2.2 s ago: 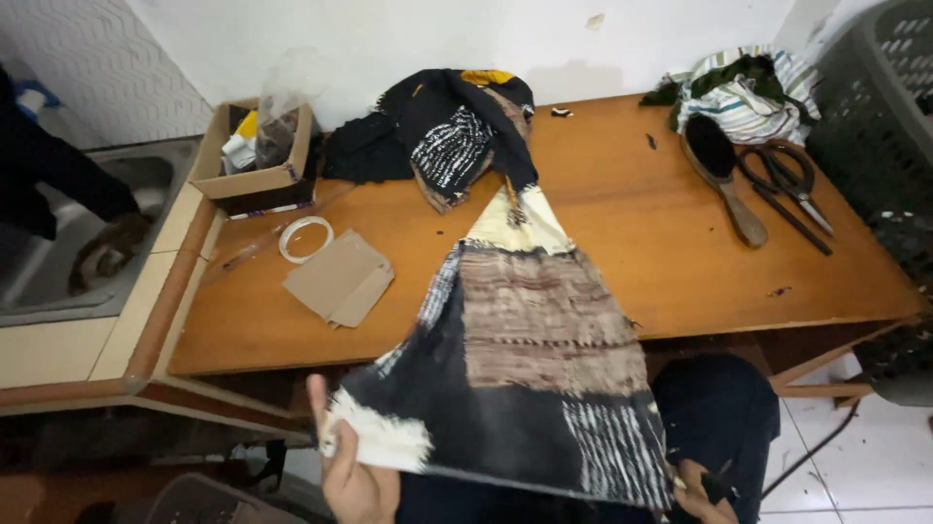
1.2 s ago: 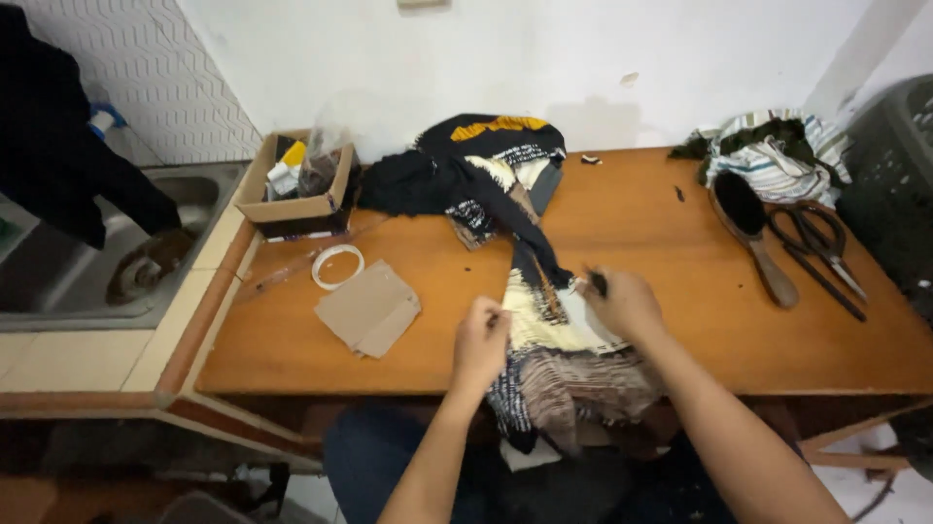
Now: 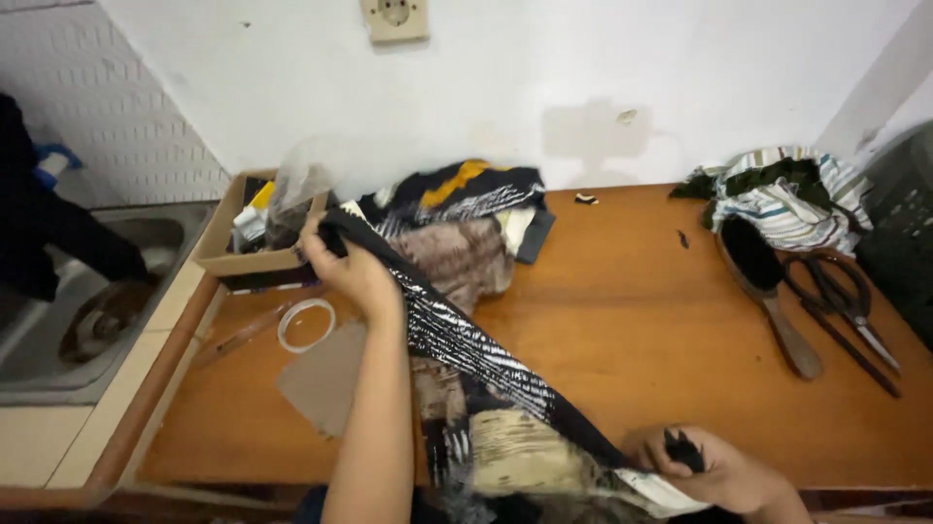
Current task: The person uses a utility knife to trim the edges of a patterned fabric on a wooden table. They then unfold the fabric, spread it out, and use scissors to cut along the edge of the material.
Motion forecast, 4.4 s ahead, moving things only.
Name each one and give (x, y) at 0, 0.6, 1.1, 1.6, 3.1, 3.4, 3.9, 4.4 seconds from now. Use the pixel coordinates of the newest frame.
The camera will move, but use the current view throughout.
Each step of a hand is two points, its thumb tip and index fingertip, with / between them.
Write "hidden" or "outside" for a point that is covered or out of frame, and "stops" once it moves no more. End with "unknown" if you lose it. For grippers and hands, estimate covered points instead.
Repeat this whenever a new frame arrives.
black, brown and cream patterned fabric: (481, 364) (586, 328) (536, 350) (510, 347) (507, 353) (499, 365) (510, 393) (513, 400)
small black thread snips: (682, 450) (731, 402) (709, 346) (684, 307) outside outside outside outside
left hand: (348, 219)/(336, 214) (573, 215)/(574, 207) (433, 281)/(443, 279) (436, 250)/(439, 236) (563, 487)/(519, 523) outside outside outside
right hand: (659, 464)/(685, 470) (688, 406)/(721, 422) (666, 348)/(697, 366) (660, 300)/(675, 282) outside outside outside outside

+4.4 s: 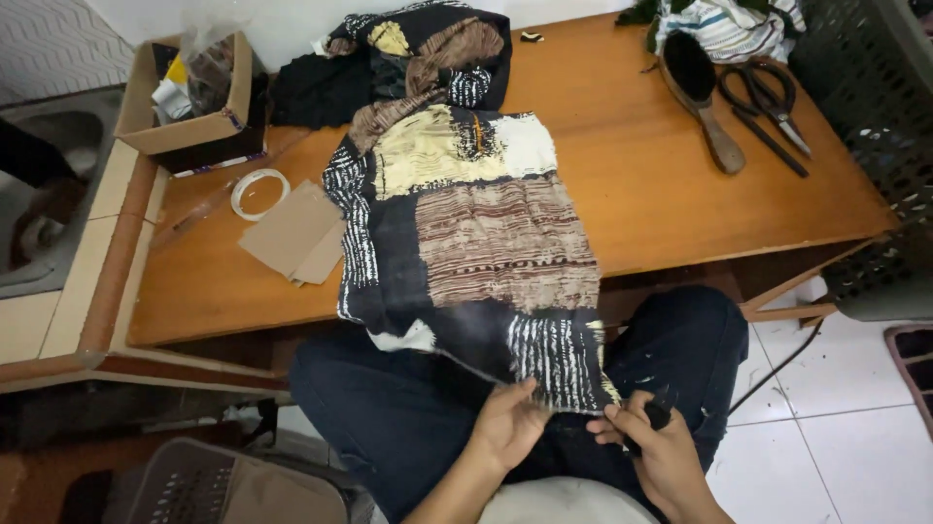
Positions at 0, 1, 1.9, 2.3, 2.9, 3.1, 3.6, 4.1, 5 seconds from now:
black, brown and cream patterned fabric: (466, 218) (464, 221) (460, 233) (454, 236) (455, 240) (457, 242) (456, 240) (460, 240) (463, 250)
small black thread snips: (657, 412) (656, 362) (639, 397) (644, 411) (637, 420) (645, 419) (640, 420) (675, 428) (702, 396)
left hand: (532, 382)/(537, 362) (572, 413)/(583, 386) (584, 435)/(577, 406) (590, 432)/(557, 386) (554, 410)/(559, 381) (573, 428)/(553, 385) (560, 426)/(524, 385) (445, 390)/(447, 361) (320, 455)/(316, 417)
right hand: (609, 406)/(645, 426) (603, 367)/(643, 383) (592, 405)/(627, 416) (596, 412)/(628, 426) (589, 415)/(624, 436) (592, 417)/(627, 436) (585, 428)/(620, 437) (639, 440)/(671, 444) (672, 395)/(691, 399)

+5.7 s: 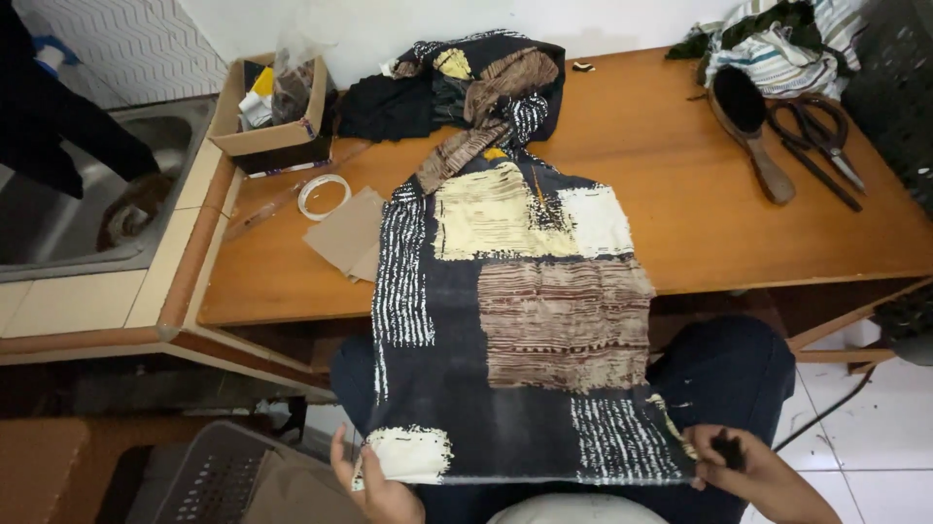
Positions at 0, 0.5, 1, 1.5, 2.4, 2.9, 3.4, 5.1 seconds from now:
black, brown and cream patterned fabric: (518, 284) (505, 238) (482, 159) (485, 168) (542, 283) (564, 308) (569, 311) (575, 363)
small black thread snips: (729, 450) (750, 249) (635, 165) (651, 212) (724, 398) (761, 423) hidden (718, 410)
left hand: (360, 446)/(347, 424) (382, 301)/(372, 274) (394, 168)/(368, 164) (388, 234)/(388, 240) (442, 410)/(433, 427) (465, 435)/(453, 426) (461, 442)/(442, 461) unknown
right hand: (691, 463)/(717, 464) (705, 255)/(732, 260) (607, 163)/(621, 179) (629, 214)/(638, 218) (678, 391)/(717, 411) (710, 417)/(749, 434) (687, 408)/(710, 419) (707, 419)/(701, 418)

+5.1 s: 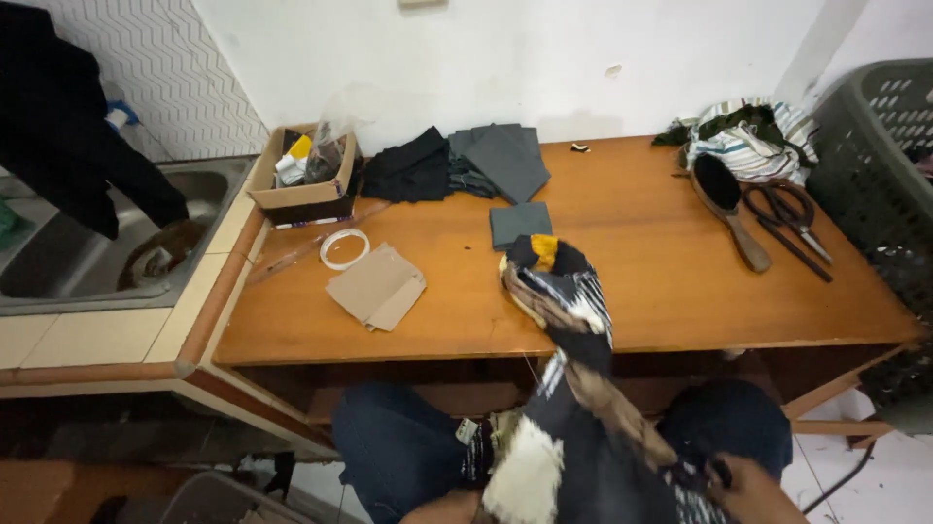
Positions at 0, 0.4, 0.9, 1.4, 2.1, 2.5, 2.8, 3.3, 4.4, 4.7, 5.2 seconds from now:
black, brown and cream patterned fabric: (576, 422) (583, 483) (544, 335) (531, 292) (532, 306) (545, 284) (548, 237) (532, 223) (532, 251) (535, 274) (538, 287)
small black thread snips: (719, 475) (807, 481) (792, 270) (758, 179) (761, 186) (770, 142) (728, 57) (633, 81) (663, 396) (734, 401) (783, 395)
right hand: (708, 484)/(702, 483) (756, 488)/(779, 480) (723, 284)/(774, 274) (699, 210)/(754, 193) (697, 209)/(715, 203) (709, 163)/(754, 147) (682, 87)/(715, 59) (625, 86)/(625, 83) (624, 395)/(659, 406) (693, 398)/(718, 413) (733, 388)/(761, 409)

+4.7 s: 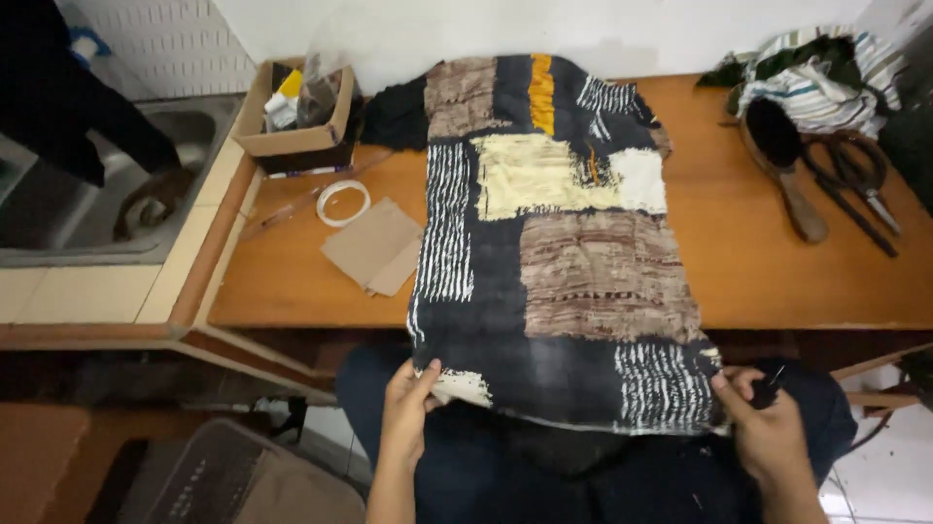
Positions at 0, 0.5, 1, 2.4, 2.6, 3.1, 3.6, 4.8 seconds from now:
black, brown and cream patterned fabric: (551, 240) (554, 259) (553, 257) (553, 251) (560, 248) (559, 251) (561, 254) (560, 259)
small black thread snips: (765, 389) (831, 394) (836, 394) (766, 468) (775, 482) (744, 499) (760, 523) outside
left hand: (438, 363)/(443, 356) (427, 399)/(421, 378) (420, 393)/(413, 395) (665, 435)/(664, 421) (663, 439)/(653, 420) (659, 455)/(628, 422) (690, 503)/(674, 487) (699, 506)/(680, 483)
right hand: (719, 382)/(745, 400) (770, 380)/(802, 407) (773, 381)/(805, 406) (703, 447)/(741, 476) (728, 455)/(741, 480) (678, 485)/(720, 505) (698, 510)/outside outside

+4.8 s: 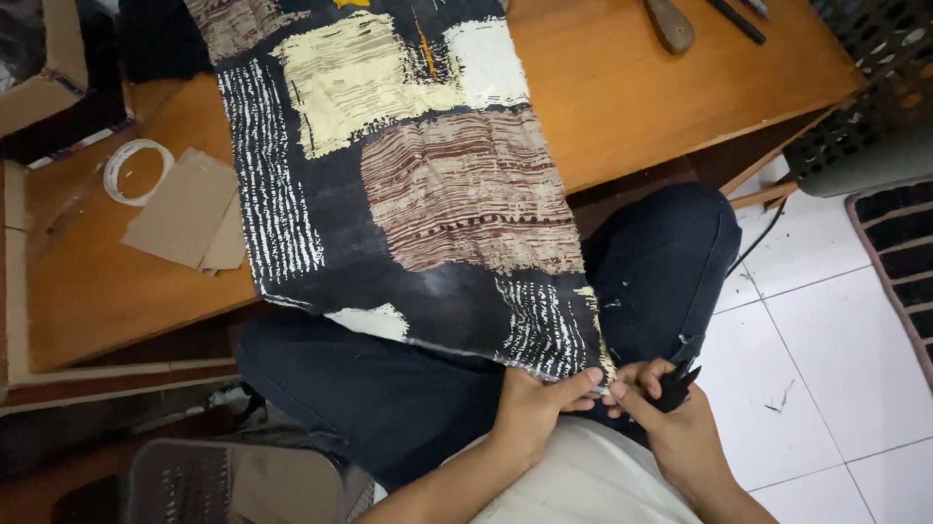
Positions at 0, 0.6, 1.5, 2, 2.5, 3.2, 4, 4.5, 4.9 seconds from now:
small black thread snips: (674, 389) (626, 406) (621, 402) (623, 401) (620, 400) (617, 396) (632, 361) (631, 352) (642, 358)
left hand: (597, 374)/(582, 354) (604, 371)/(585, 362) (606, 358)/(599, 369) (608, 360)/(604, 381) (605, 362)/(596, 380) (600, 363)/(599, 362) (601, 371)/(592, 354) (587, 333)/(589, 322) (568, 338)/(580, 341)
right hand: (615, 386)/(650, 401) (637, 384)/(609, 412) (630, 373)/(606, 411) (630, 371)/(608, 410) (624, 369)/(608, 414) (620, 371)/(613, 412) (605, 355)/(603, 366) (612, 349)/(613, 370) (619, 356)/(619, 374)

